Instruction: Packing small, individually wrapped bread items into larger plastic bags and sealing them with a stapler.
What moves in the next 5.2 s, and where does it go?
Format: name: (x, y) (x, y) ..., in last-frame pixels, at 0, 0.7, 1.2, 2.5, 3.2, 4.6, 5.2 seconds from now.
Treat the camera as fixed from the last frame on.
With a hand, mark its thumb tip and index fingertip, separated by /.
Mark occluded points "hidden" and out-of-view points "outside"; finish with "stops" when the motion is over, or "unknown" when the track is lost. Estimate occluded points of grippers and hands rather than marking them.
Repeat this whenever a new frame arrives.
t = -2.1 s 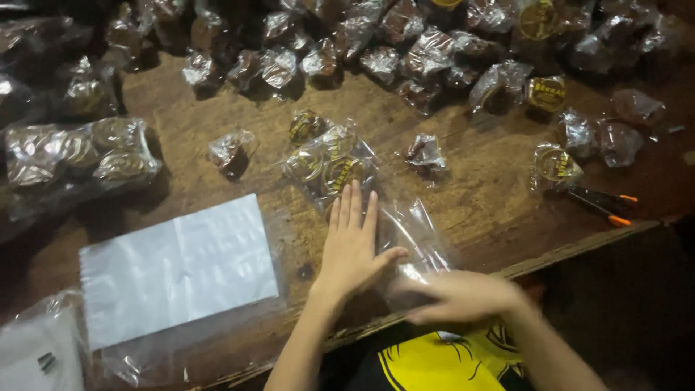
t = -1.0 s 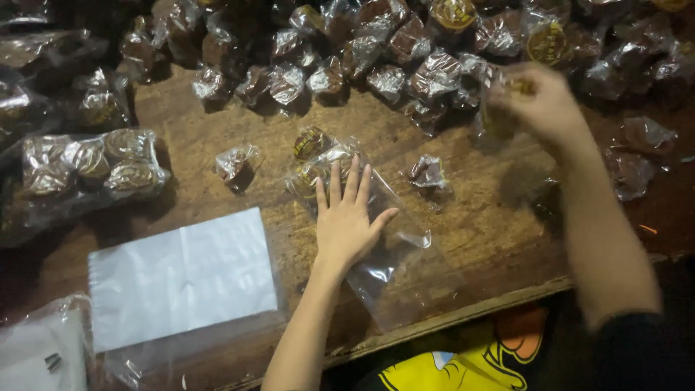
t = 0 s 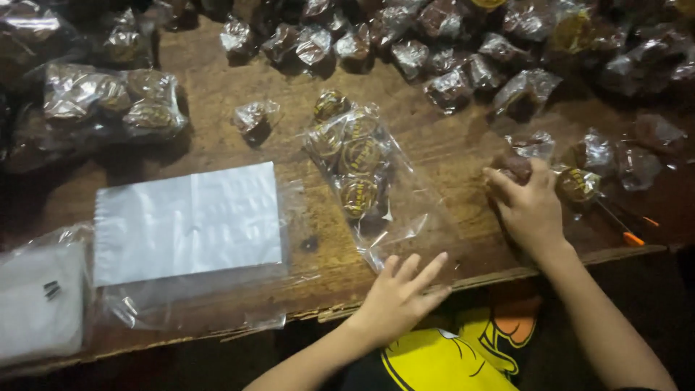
clear plastic bag of breads: (375, 190) (378, 188) (375, 189) (374, 191) (373, 190) (379, 179) (370, 173)
wrapped bread with yellow label: (510, 174) (495, 187) (493, 186) (490, 192) (456, 283) (406, 198) (385, 159)
left hand: (432, 302)/(448, 292) (399, 279)/(427, 262) (410, 286)/(410, 288) (419, 268)/(423, 257) (423, 269)/(429, 246) (425, 247)/(411, 183) (437, 221)/(417, 160)
right hand: (490, 196)/(487, 175) (486, 204)/(494, 170) (485, 206)/(487, 182) (488, 212)/(505, 166) (463, 288)/(432, 266) (413, 256)/(408, 229) (414, 223)/(410, 216)

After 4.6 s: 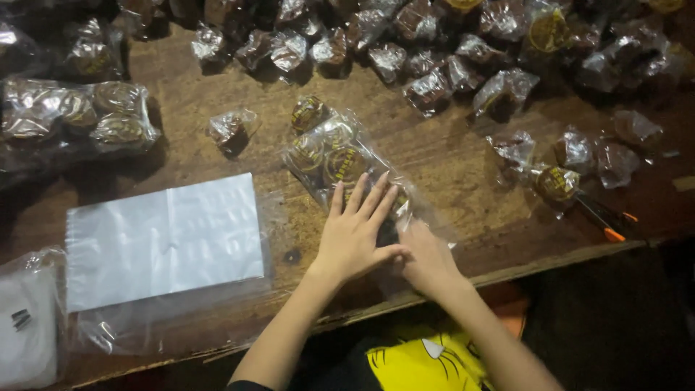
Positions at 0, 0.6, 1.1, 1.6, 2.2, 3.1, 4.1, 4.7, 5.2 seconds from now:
clear plastic bag of breads: (364, 187) (355, 180) (353, 182) (353, 179) (350, 177) (398, 197) (402, 208) (384, 199) (396, 209)
wrapped bread with yellow label: (393, 204) (370, 166) (371, 165) (372, 165) (369, 162) hidden hidden hidden hidden
left hand: (412, 256)/(395, 190) (424, 229)/(401, 167) (382, 190)/(393, 163) (362, 190)/(373, 162) (365, 193)/(373, 166) (387, 213)/(370, 174) (373, 211)/(375, 196) (407, 112)/(390, 137) (393, 199)/(391, 185)
right hand: (403, 262)/(396, 236) (402, 229)/(398, 222) (394, 198)/(391, 190) (361, 219)/(358, 221) (379, 204)/(380, 185) (530, 242)/(548, 226) (458, 169)/(485, 162) (413, 174)/(393, 149) (386, 208)/(389, 203)

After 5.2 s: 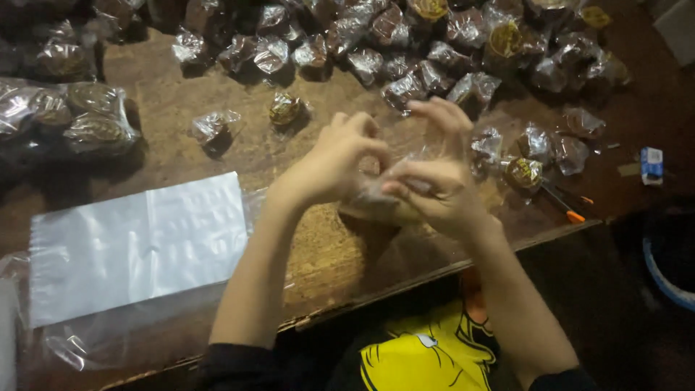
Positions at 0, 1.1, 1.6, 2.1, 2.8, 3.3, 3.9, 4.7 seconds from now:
clear plastic bag of breads: (386, 195) (407, 216) (396, 224) (403, 221) (423, 224) (417, 223) (405, 222) (417, 207)
orange-tipped stapler: (564, 200) (564, 200) (564, 200) (564, 200) (566, 200) (450, 254) (447, 216) (446, 218)
left hand: (381, 188)/(379, 175) (392, 228)/(392, 225) (367, 226)/(384, 210) (397, 234)/(386, 221) (406, 239)/(402, 251) (407, 245)/(399, 257) (405, 256)/(394, 251) (410, 229)/(403, 242)
right hand: (378, 193)/(380, 188) (428, 224)/(420, 226) (424, 209)/(419, 202) (423, 230)/(430, 227) (565, 189)/(568, 185) (438, 236)/(430, 239) (460, 221)/(437, 224) (477, 229)/(459, 214)

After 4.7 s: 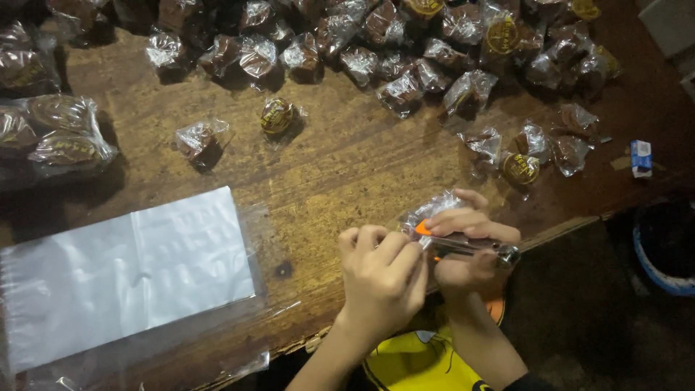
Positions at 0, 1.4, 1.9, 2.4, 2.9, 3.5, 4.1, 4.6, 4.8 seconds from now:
clear plastic bag of breads: (428, 226) (412, 238) (396, 222) (392, 222) (394, 233) (40, 22) hidden hidden hidden
orange-tipped stapler: (467, 245) (440, 265) (442, 247) (431, 223) (430, 245) (593, 242) (564, 206) (544, 180) (553, 182)
left hand: (422, 249)/(414, 263) (406, 280)/(391, 288) (393, 237)/(388, 237) (387, 230)/(384, 231) (396, 240)/(379, 242) (212, 174)/(221, 166) (264, 258)/(225, 228) (233, 284)/(225, 267) (228, 271)/(225, 286)
right hand: (495, 250)/(473, 232) (452, 255)/(432, 251) (431, 237)/(426, 224) (407, 220)/(405, 217) (404, 233)/(406, 225) (578, 215)/(580, 221) (533, 195)/(560, 198) (560, 175)/(553, 168) (583, 175)/(584, 175)

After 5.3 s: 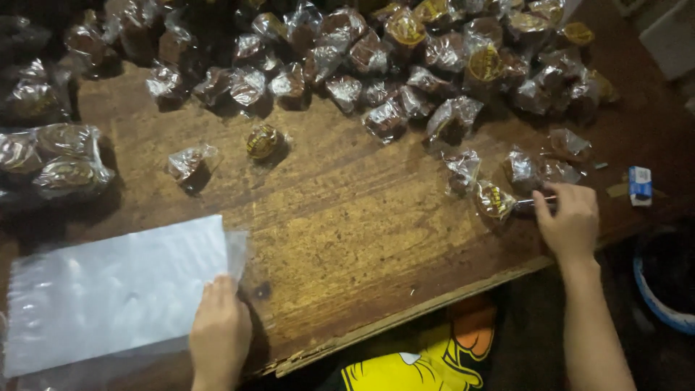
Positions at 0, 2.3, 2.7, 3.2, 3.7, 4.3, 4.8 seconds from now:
clear plastic bag: (223, 266) (148, 242) (264, 245) (264, 256) (258, 241) (257, 232) (291, 244)
wrapped bread with yellow label: hidden hidden (443, 196) (420, 122) (363, 253) (416, 231) (339, 267)
left hand: (231, 304)/(227, 280) (101, 271)/(122, 257) (327, 309)/(331, 290) (299, 313)/(271, 335) (277, 301)/(282, 300) (296, 314)/(313, 284) (357, 319)/(369, 281)
right hand: (535, 195)/(546, 189) (413, 182)/(441, 133) (436, 210)/(447, 179) (420, 123)/(416, 127) (362, 282)/(345, 252) (410, 243)/(408, 218) (330, 271)/(340, 235)

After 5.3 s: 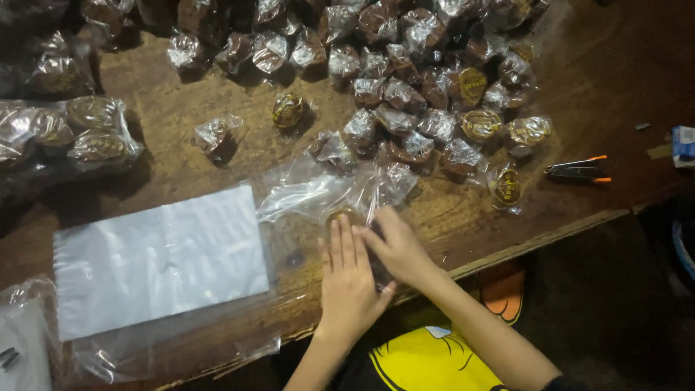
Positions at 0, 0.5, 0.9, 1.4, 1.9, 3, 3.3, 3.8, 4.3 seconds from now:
clear plastic bag: (331, 201) (321, 200) (324, 201) (324, 195) (336, 208) (333, 205) (328, 201) (309, 202) (290, 201)
wrapped bread with yellow label: (480, 125) (477, 123) (470, 111) (387, 148) (457, 158) (423, 184) (408, 180) (382, 208) (340, 185)
left hand: (395, 282)/(357, 227) (417, 294)/(358, 235) (419, 272)/(364, 206) (397, 265)/(376, 217) (403, 248)/(402, 215) (405, 220)/(396, 181) (390, 200)/(365, 160) (402, 243)/(388, 182) (356, 209)/(339, 171)
right hand: (359, 226)/(374, 234) (477, 130)/(492, 112) (461, 131)/(483, 113) (378, 162)/(395, 138) (442, 176)/(463, 146) (408, 186)/(433, 172) (399, 188)/(422, 177) (384, 221)/(383, 213) (357, 207)/(354, 196)

